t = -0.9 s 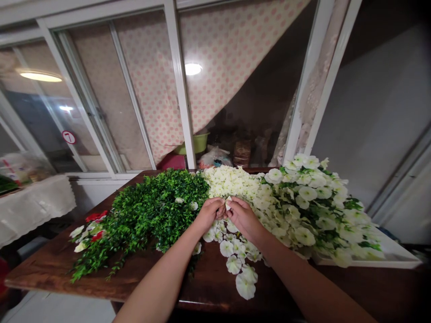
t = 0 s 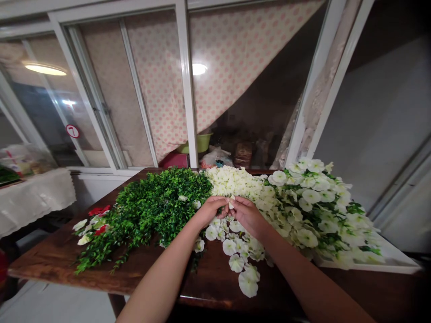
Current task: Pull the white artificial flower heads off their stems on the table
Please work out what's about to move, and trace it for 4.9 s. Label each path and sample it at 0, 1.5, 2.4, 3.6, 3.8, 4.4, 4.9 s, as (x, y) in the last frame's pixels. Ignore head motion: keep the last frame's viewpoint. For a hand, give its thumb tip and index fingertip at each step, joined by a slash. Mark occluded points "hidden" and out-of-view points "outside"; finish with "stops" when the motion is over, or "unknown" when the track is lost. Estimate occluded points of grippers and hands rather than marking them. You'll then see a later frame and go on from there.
white artificial flower with green stem: (232, 205) (305, 137) (307, 155) stops
left hand: (229, 200)/(227, 211) (224, 197)/(223, 204) (221, 195)/(222, 202) (231, 203)/(229, 204) (230, 202)/(229, 203) (229, 202)/(228, 207) (206, 194)/(209, 192)
right hand: (231, 202)/(229, 206) (300, 139)/(309, 138) (239, 197)/(236, 194) (231, 200)/(231, 201) (230, 199)/(231, 200) (229, 203)/(231, 206) (234, 198)/(236, 201)

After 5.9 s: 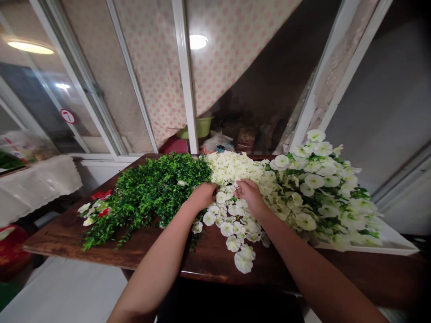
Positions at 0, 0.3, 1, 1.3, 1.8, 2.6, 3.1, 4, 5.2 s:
left hand: (213, 197)/(218, 194) (216, 187)/(220, 185) (225, 186)/(225, 182) (222, 185)/(224, 179) (226, 185)/(223, 192) stops

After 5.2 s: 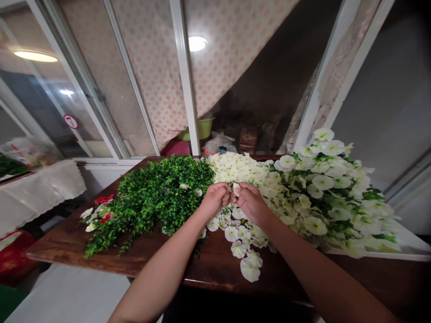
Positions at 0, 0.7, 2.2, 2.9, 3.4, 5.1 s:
white artificial flower with green stem: (236, 189) (236, 188) (235, 189) (235, 188) (234, 188) (394, 103)
left hand: (230, 189)/(227, 195) (230, 189)/(226, 196) (231, 188)/(226, 196) (230, 188)/(224, 195) (229, 187)/(224, 196) (221, 179)/(222, 186)
right hand: (235, 189)/(238, 193) (234, 189)/(239, 193) (234, 190)/(238, 193) (234, 190)/(238, 194) (234, 189)/(236, 194) (393, 107)/(398, 106)

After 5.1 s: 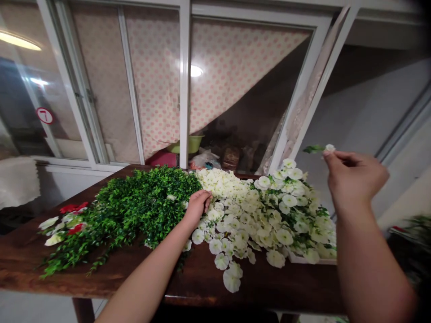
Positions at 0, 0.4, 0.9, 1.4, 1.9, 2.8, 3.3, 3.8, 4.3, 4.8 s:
white artificial flower with green stem: (328, 149) (306, 164) (305, 172) stops
left hand: (212, 192)/(212, 199) (213, 195)/(213, 202) (212, 195)/(213, 203) (213, 204)/(213, 200) (222, 224)/(221, 213) (217, 200)/(215, 207) (211, 200)/(211, 209) (217, 204)/(213, 211) (219, 203)/(217, 211) (218, 206)/(216, 211)
right hand: (328, 152)/(332, 151) (305, 165)/(309, 168) (322, 163)/(317, 167) (216, 214)/(214, 213) (228, 197)/(228, 196) (219, 201)/(219, 203) (220, 201)/(219, 205) stops

